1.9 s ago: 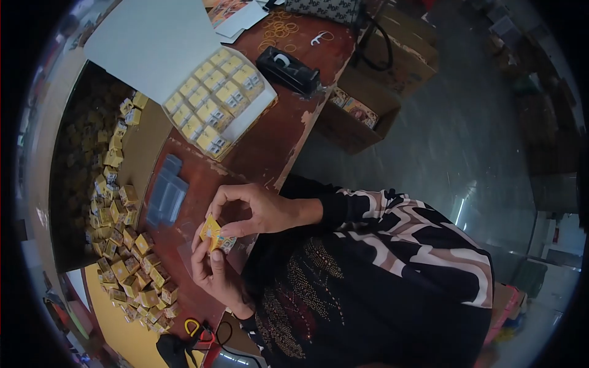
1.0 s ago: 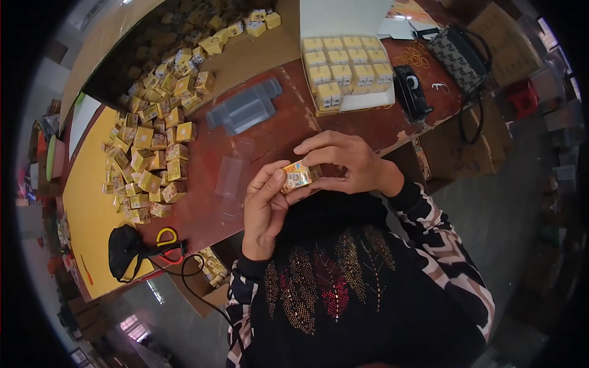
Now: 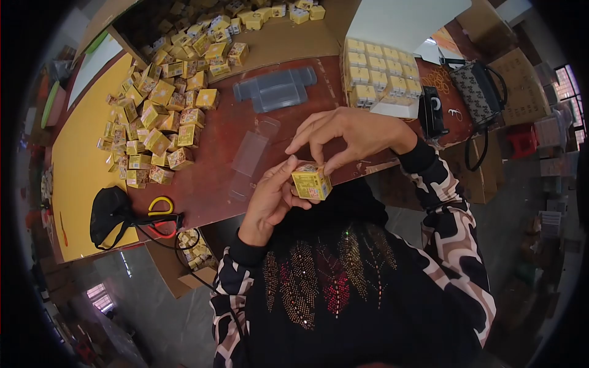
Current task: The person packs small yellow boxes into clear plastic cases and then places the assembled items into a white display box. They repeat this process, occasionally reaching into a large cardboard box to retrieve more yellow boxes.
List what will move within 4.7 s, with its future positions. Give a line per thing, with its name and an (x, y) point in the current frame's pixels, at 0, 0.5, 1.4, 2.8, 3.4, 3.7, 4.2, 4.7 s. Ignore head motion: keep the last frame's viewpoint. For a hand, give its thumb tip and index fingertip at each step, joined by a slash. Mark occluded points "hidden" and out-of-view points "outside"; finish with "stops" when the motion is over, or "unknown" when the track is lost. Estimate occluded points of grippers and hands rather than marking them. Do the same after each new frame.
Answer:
small yellow printed box: (311, 183) (308, 152) (287, 123) (292, 138) (294, 138) (297, 144) (297, 146) (301, 156)
clear plastic case: (251, 155) (258, 144) (277, 170) (289, 169) (293, 166) (295, 169) (296, 167) (299, 178)
left hand: (289, 156)/(312, 161) (261, 151)/(251, 141) (276, 170)/(264, 145) (295, 178)/(275, 141) (300, 177)/(273, 136) (296, 177)/(271, 141) (313, 184)/(282, 140) (317, 189)/(291, 155)
right hand: (327, 166)/(324, 160) (328, 169)/(331, 153) (296, 137)/(305, 116) (307, 149)/(298, 127) (307, 144)/(306, 130) (307, 146)/(310, 132) (302, 146)/(315, 136) (301, 157)/(299, 140)

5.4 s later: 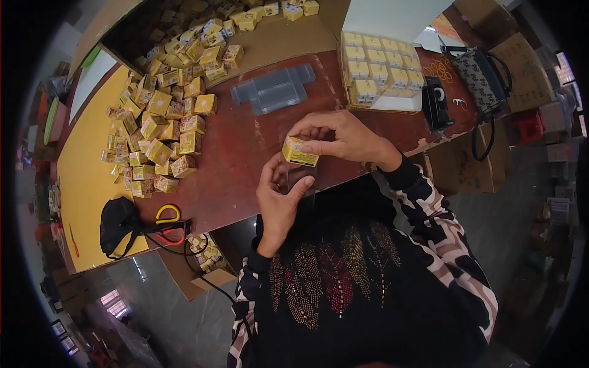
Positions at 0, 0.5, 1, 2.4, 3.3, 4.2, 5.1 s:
small yellow printed box: (300, 152) (302, 158) (302, 163) (307, 169) (309, 164) (304, 162) (308, 165)
clear plastic case: (300, 178) (299, 181) (300, 184) (302, 191) (305, 185) (302, 181) (296, 183)
left hand: (310, 178)/(288, 152) (301, 173)/(286, 153) (309, 180)/(289, 155) (301, 185)/(294, 165) (302, 182)/(298, 156) (294, 180)/(286, 155) (305, 188)/(287, 164)
right hand: (305, 151)/(293, 136) (306, 157)/(293, 145) (312, 168)/(292, 153) (313, 169)/(297, 157) (313, 166)/(299, 148) (309, 162)/(298, 149) (309, 164)/(311, 147)

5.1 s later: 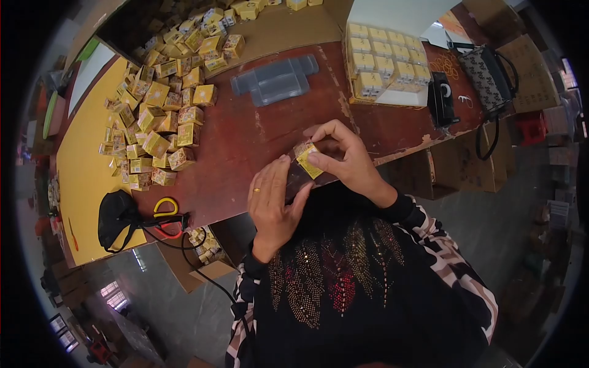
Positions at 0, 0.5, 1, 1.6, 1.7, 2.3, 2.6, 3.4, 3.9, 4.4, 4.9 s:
small yellow printed box: (309, 159) (310, 162) (325, 124) (311, 150) (309, 151) (317, 165) (320, 170) (322, 163) (314, 159) (304, 158) (302, 153)
clear plastic case: (297, 178) (297, 181) (257, 154) (238, 158) stops
left hand: (306, 183)/(288, 159) (308, 185)/(290, 160) (274, 165)/(242, 138) (312, 174)/(288, 128) (312, 177)/(285, 133) (309, 186)/(306, 148) (318, 198)/(308, 148) (324, 192)/(302, 147) (315, 181)/(296, 144) (308, 173)/(289, 134) (310, 172)/(283, 139)
right hand: (311, 159)/(313, 141) (310, 162)/(309, 149) (336, 113)/(329, 107) (326, 129)/(319, 119) (339, 141)/(329, 116) (323, 194)/(314, 144) (331, 197)/(319, 140) (339, 181)/(325, 132) (327, 168)/(317, 129) (326, 137)/(308, 120) (323, 162)/(315, 125)

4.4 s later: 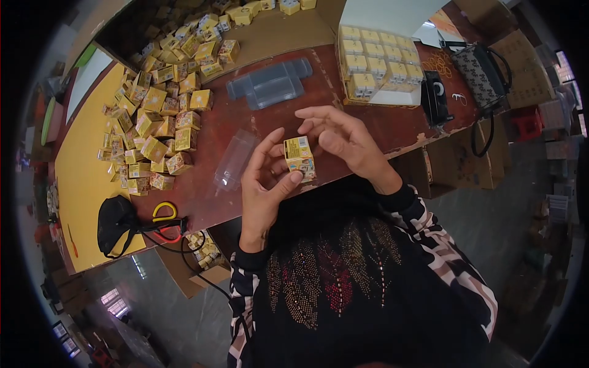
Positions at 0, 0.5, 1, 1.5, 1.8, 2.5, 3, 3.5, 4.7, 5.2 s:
small yellow printed box: (299, 158) (297, 154) (302, 155) (295, 151) (291, 149) (281, 125) (282, 119) (282, 136) (276, 152) (281, 171)
clear plastic case: (235, 161) (235, 161) (235, 161) (235, 161) (235, 161) (249, 170) (285, 183) (284, 180) (281, 177) (290, 191)
left hand: (303, 173)/(284, 135) (306, 172)/(278, 140) (303, 175)/(285, 147) (299, 169)/(294, 156) (295, 166)/(289, 152) (251, 180)/(232, 163) (262, 179)/(280, 154) (282, 180)/(269, 150) (282, 178)/(254, 150) (293, 193)/(283, 163)
right hand: (320, 137)/(302, 121) (318, 161)/(309, 126) (307, 183)/(298, 127) (303, 169)/(291, 131) (297, 165)/(286, 130) (283, 137)/(282, 105) (289, 139)/(284, 91) (293, 154)/(275, 115) (287, 162)/(277, 136) (289, 179)/(278, 153)

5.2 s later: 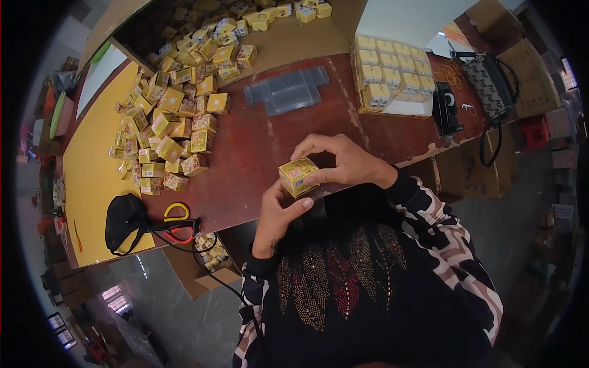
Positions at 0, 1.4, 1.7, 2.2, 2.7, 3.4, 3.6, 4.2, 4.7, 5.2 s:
small yellow printed box: (300, 177) (310, 185) (308, 187) (306, 191) (297, 177) (302, 179) (299, 173) (305, 186) stops
clear plastic case: (306, 197) (312, 200) (310, 200) (308, 199) (300, 182) (305, 181) (300, 174) (308, 190) stops
left hand: (309, 198)/(300, 169) (322, 204)/(298, 158) (321, 204)/(296, 159) (319, 204)/(297, 162) (300, 200)/(295, 180) (301, 192)/(293, 165) (300, 188)/(276, 159) (311, 197)/(300, 177) (305, 194)/(291, 177) (311, 195)/(296, 166)
right hand: (308, 184)/(297, 159) (320, 190)/(311, 173) (320, 195)/(307, 180) (321, 194)/(309, 181) (317, 196)/(303, 161) (322, 176)/(313, 148) (321, 190)/(309, 149) (315, 190)/(305, 172) (312, 189)/(310, 175) (307, 174)/(308, 171)

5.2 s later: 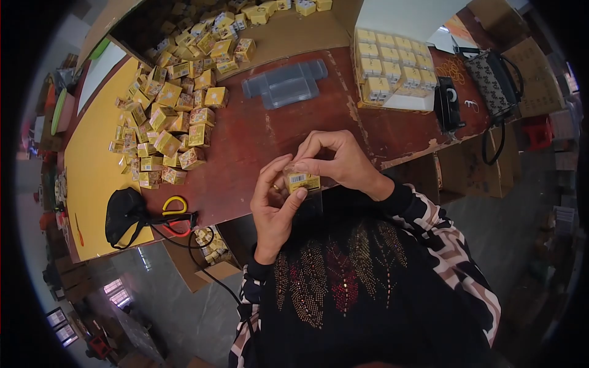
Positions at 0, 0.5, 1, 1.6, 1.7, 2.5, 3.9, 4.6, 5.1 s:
small yellow printed box: (302, 181) (293, 176) (290, 190) (256, 173) (259, 173) (237, 179) (219, 291) (254, 197) (291, 178)
clear plastic case: (304, 188) (298, 186) (295, 171) (250, 158) (251, 154) (227, 170) (206, 294) (227, 185) (286, 167)
yellow toy cube with white keys: hidden hidden hidden (263, 14) (266, 16) (242, 12) (214, 236) (280, 124) (273, 149)
left hand: (305, 190)/(291, 160) (296, 183)/(283, 166) (286, 197)/(280, 159) (255, 180)/(248, 154) (258, 180)/(251, 154) (228, 192)/(227, 161) (203, 309)/(213, 267) (214, 222)/(231, 143) (289, 185)/(260, 135)
right hand: (301, 168)/(303, 166) (303, 179)/(294, 159) (253, 61)/(250, 51) (268, 26)/(262, 14) (272, 30)/(265, 21) (255, 25)/(237, 4) (293, 235)/(234, 215) (296, 160)/(265, 122) (285, 163)/(259, 119)

